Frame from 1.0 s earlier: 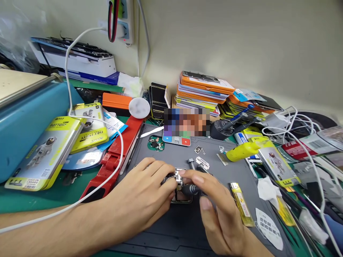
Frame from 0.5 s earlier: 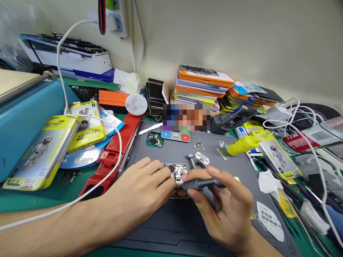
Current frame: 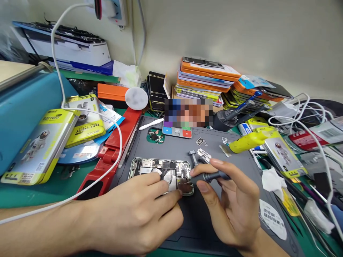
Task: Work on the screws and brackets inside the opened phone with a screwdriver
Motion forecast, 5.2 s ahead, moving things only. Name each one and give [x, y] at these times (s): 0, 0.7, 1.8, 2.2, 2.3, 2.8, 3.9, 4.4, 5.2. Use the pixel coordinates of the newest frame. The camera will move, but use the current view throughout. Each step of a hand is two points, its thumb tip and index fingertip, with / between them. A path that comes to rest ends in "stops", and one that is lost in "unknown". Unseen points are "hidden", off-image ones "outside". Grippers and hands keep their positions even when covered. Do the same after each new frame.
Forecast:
grey precision screwdriver: [208, 176] [199, 178] [203, 182] [210, 171] [206, 169] [203, 168] [197, 167] [197, 167] [194, 173]
left hand: [177, 218]/[177, 211] [175, 214]/[168, 218] [176, 184]/[178, 184] [176, 201]/[179, 199] [174, 202]/[180, 199] [171, 207]/[180, 201] [167, 215]/[172, 206] [167, 214]/[172, 207] [173, 179]/[168, 183]
right hand: [201, 184]/[211, 160] [194, 182]/[201, 163] [198, 187]/[213, 168] [205, 176]/[226, 156] [201, 175]/[216, 153] [196, 175]/[211, 150] [193, 173]/[201, 149] [193, 174]/[201, 150] [195, 184]/[200, 157]

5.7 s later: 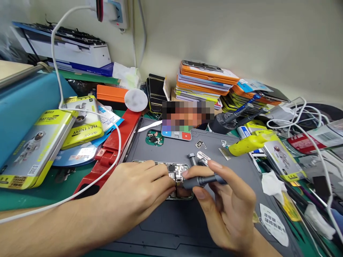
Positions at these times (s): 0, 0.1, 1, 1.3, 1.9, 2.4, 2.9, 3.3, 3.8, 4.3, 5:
grey precision screwdriver: [200, 181] [200, 178] [205, 174] [205, 173] [203, 176] [203, 175] [199, 175] [209, 172] [212, 188] [222, 174] [221, 168]
left hand: [172, 185]/[171, 187] [172, 186]/[171, 188] [178, 211]/[175, 213] [179, 213]/[176, 215] [173, 212]/[173, 212] [174, 213]/[172, 212] [175, 215]/[175, 210] [184, 207]/[179, 212] [180, 197]/[184, 197] [177, 198]/[183, 203] [191, 179]/[180, 185]
right hand: [198, 188]/[213, 161] [199, 187]/[213, 158] [201, 182]/[209, 157] [202, 181]/[208, 156] [196, 179]/[208, 157] [199, 184]/[203, 158] [205, 187]/[201, 162] [204, 179]/[217, 152] [214, 195]/[222, 171] [233, 173]/[240, 143] [230, 166]/[234, 140]

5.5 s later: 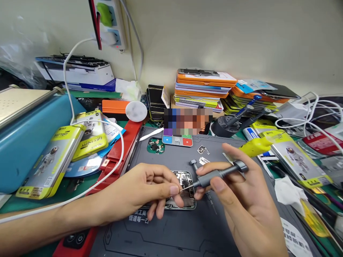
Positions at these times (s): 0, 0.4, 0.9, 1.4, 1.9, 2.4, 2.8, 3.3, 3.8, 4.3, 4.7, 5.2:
grey precision screwdriver: [214, 176] [216, 175] [215, 174] [216, 175] [222, 181] [217, 176] [215, 175] [208, 173] [207, 173] [207, 172] stops
left hand: [185, 186]/[180, 195] [183, 189]/[178, 193] [182, 186]/[179, 193] [184, 185]/[176, 191] [183, 182]/[176, 186] [182, 179]/[176, 185] [183, 182]/[176, 187] [184, 190]/[178, 193] [186, 190]/[177, 193] [185, 189]/[176, 193] [185, 188]/[176, 191] [184, 186]/[176, 190]
right hand: [217, 173]/[224, 147] [217, 171]/[224, 145] [216, 170]/[223, 145] [216, 176]/[228, 149] [221, 180]/[237, 153] [220, 175]/[231, 148] [219, 171]/[227, 146] [215, 167]/[215, 146] [212, 167]/[212, 147] [212, 166]/[212, 149] [211, 165]/[211, 150] [209, 164]/[210, 152]

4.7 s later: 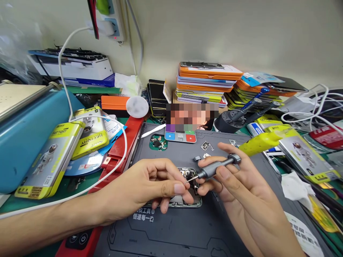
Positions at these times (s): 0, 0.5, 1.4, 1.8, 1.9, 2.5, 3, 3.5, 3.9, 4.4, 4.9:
left hand: [193, 186]/[183, 189] [192, 184]/[182, 188] [191, 174]/[183, 183] [190, 173]/[183, 184] [190, 173]/[183, 183] [189, 172]/[183, 185] [188, 170]/[185, 181] [189, 173]/[185, 183] [189, 177]/[186, 184] [189, 175]/[186, 183] [189, 172]/[186, 182]
right hand: [220, 162]/[219, 146] [217, 160]/[217, 148] [218, 164]/[225, 153] [221, 170]/[230, 155] [220, 170]/[230, 155] [222, 171]/[232, 155] [220, 167]/[229, 154] [220, 164]/[225, 150] [220, 165]/[223, 149] [223, 165]/[228, 149] [222, 165]/[227, 150]

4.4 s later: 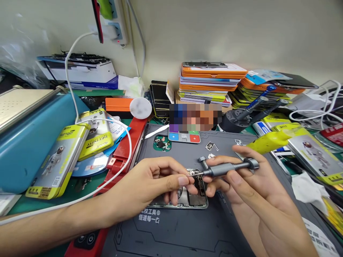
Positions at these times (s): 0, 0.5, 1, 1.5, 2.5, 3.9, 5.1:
grey precision screwdriver: [226, 168] [226, 168] [226, 169] [226, 169] [244, 169] [206, 186] [219, 199]
left hand: [195, 176]/[191, 184] [194, 173]/[192, 183] [197, 173]/[194, 186] [198, 176]/[193, 187] [188, 237]/[196, 237] [178, 217]/[188, 215] [190, 174]/[175, 195]
right hand: [230, 166]/[234, 149] [229, 166]/[233, 150] [229, 166]/[235, 149] [231, 168]/[235, 151] [229, 171]/[253, 144] [221, 192]/[207, 159] [215, 198]/[223, 176]

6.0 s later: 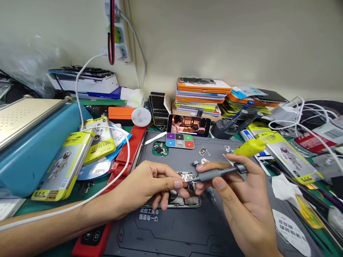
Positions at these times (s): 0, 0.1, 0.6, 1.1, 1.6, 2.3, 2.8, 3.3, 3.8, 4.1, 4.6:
grey precision screwdriver: [215, 173] [216, 173] [217, 171] [224, 176] [226, 173] [220, 169] [216, 178] [211, 180] [205, 178] [204, 181] [206, 183]
left hand: [189, 179]/[186, 190] [188, 179]/[187, 191] [190, 182]/[189, 185] [190, 177]/[186, 187] [191, 180]/[190, 186] [192, 182]/[192, 189] [184, 215]/[191, 216] [184, 211]/[188, 215] [187, 208]/[192, 212] [190, 212]/[189, 216] [187, 204]/[180, 221]
right hand: [221, 176]/[229, 156] [220, 175]/[228, 156] [222, 173]/[229, 153] [226, 183]/[241, 164] [231, 179]/[242, 159] [229, 169]/[233, 149] [215, 187]/[223, 161] [209, 190]/[213, 166] [209, 190]/[205, 163] [215, 188]/[205, 165] [217, 187]/[203, 164]

